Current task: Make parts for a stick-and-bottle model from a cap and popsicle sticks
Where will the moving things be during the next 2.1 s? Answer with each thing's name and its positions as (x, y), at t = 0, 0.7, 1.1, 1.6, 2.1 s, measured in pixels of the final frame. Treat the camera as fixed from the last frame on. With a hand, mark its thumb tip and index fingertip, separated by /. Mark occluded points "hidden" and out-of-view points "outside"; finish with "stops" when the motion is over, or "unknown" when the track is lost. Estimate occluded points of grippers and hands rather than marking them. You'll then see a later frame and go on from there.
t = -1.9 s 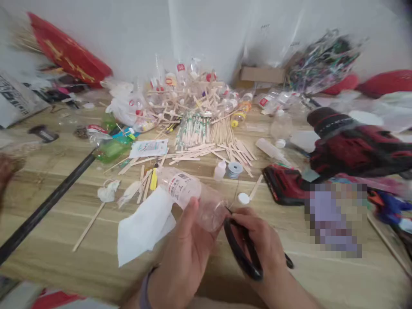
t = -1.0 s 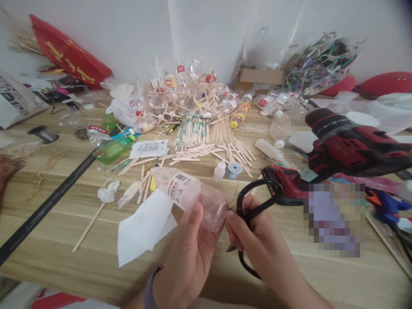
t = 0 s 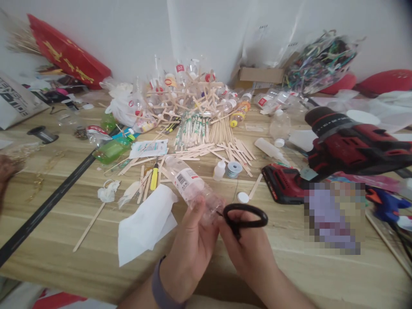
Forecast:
black scissors: (239, 222) (235, 227) (230, 240) (232, 225) (229, 225)
left hand: (203, 193)/(210, 191) (204, 190)/(207, 189) (211, 194)/(221, 199) (197, 189)/(207, 188) (200, 190)/(206, 188)
right hand: (222, 217)/(223, 221) (220, 225)/(220, 225) (214, 218)/(223, 230) (220, 224)/(218, 224) (221, 225)/(217, 222)

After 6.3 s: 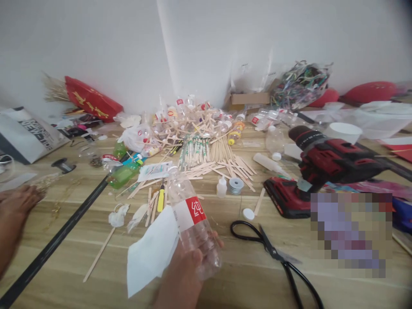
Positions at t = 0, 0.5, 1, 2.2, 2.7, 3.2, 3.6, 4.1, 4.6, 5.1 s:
clear plastic bottle with red and white label: hidden hidden (214, 219) (212, 229) (206, 224) (180, 230) (177, 198) (172, 208) stops
white bottle cap: (248, 214) (248, 214) (248, 214) (248, 214) (248, 214) (248, 214) (246, 209) (234, 251) (200, 280) (206, 245)

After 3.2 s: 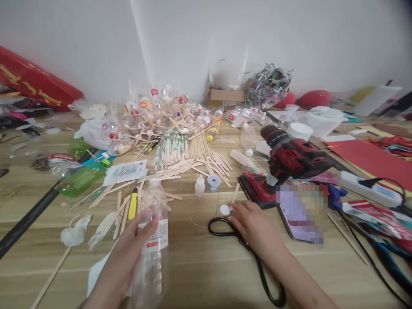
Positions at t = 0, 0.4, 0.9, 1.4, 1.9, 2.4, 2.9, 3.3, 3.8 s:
clear plastic bottle with red and white label: (152, 240) (149, 203) (143, 215) stops
black scissors: (245, 242) (245, 242) (245, 242) (245, 242) (243, 240) (262, 244) (234, 248) (215, 253) (210, 255)
white bottle cap: (225, 209) (222, 206) (210, 256) (175, 292) (181, 253) (190, 267) (204, 259) (201, 259) (200, 260)
left hand: (158, 213)/(156, 209) (159, 203)/(143, 189) (212, 253)/(220, 250) (179, 281)/(184, 289) (180, 244)/(188, 244) (197, 278)/(191, 257) (201, 266)/(206, 248) (200, 289)/(205, 284) (203, 290)/(207, 285)
right hand: (229, 218)/(225, 210) (225, 209)/(223, 205) (217, 267)/(201, 247) (248, 248)/(245, 237) (258, 251)/(247, 249) (258, 249)/(251, 243) (230, 250)/(232, 265) (224, 256)/(222, 255) (231, 257)/(221, 259)

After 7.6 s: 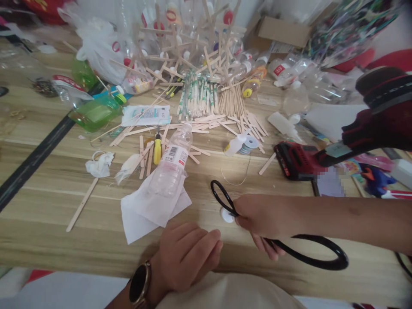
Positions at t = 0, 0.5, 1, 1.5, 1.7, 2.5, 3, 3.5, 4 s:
black scissors: hidden (246, 201) (246, 204) (252, 219) (248, 218) (237, 215) (240, 215) (251, 219) (251, 219)
white bottle cap: hidden (237, 201) (235, 204) (224, 218) (227, 218) (225, 212) (229, 215) stops
left hand: (215, 239)/(222, 238) (216, 236)/(221, 235) (215, 232)/(220, 231) (233, 233)/(223, 206) (237, 225)/(230, 215) (240, 216)/(233, 225) (244, 217)/(235, 225) (238, 225)/(229, 211) (241, 222)/(230, 215)

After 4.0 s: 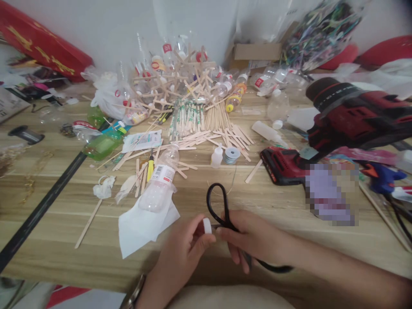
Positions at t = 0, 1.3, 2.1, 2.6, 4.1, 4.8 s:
black scissors: (231, 227) (225, 226) (244, 226) (241, 214) (242, 221) (246, 210)
white bottle cap: (207, 226) (206, 225) (227, 204) (229, 204) (226, 219) (235, 209)
left hand: (215, 231)/(212, 225) (213, 227)/(211, 238) unknown
right hand: (219, 229)/(221, 244) (211, 239)/(218, 243) (229, 212)/(231, 221) (231, 208)/(234, 222) (225, 215)/(227, 232) (232, 210)/(238, 230)

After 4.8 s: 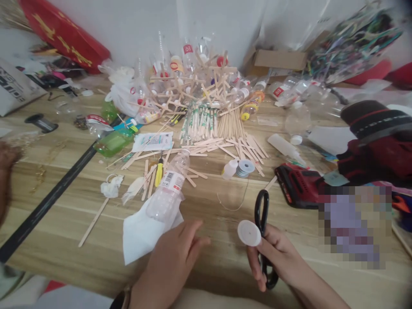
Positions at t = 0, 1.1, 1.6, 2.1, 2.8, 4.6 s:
black scissors: (263, 236) (214, 239) (218, 233) (218, 233) (226, 231) (274, 215)
white bottle cap: (249, 233) (193, 229) (195, 232) (198, 236) (205, 231) hidden
white tissue sheet: (146, 233) (186, 211) (193, 218) (191, 215) (192, 212) (164, 226)
left hand: (200, 237)/(201, 222) (180, 232)/(194, 234) (188, 235)/(195, 244) (188, 238)/(199, 242) (183, 234)/(193, 230) (242, 218)/(244, 223)
right hand: (248, 235)/(250, 256) (193, 231)/(203, 244) (196, 233)/(206, 241) (197, 244)/(207, 243) (207, 234)/(219, 239) (252, 207)/(258, 223)

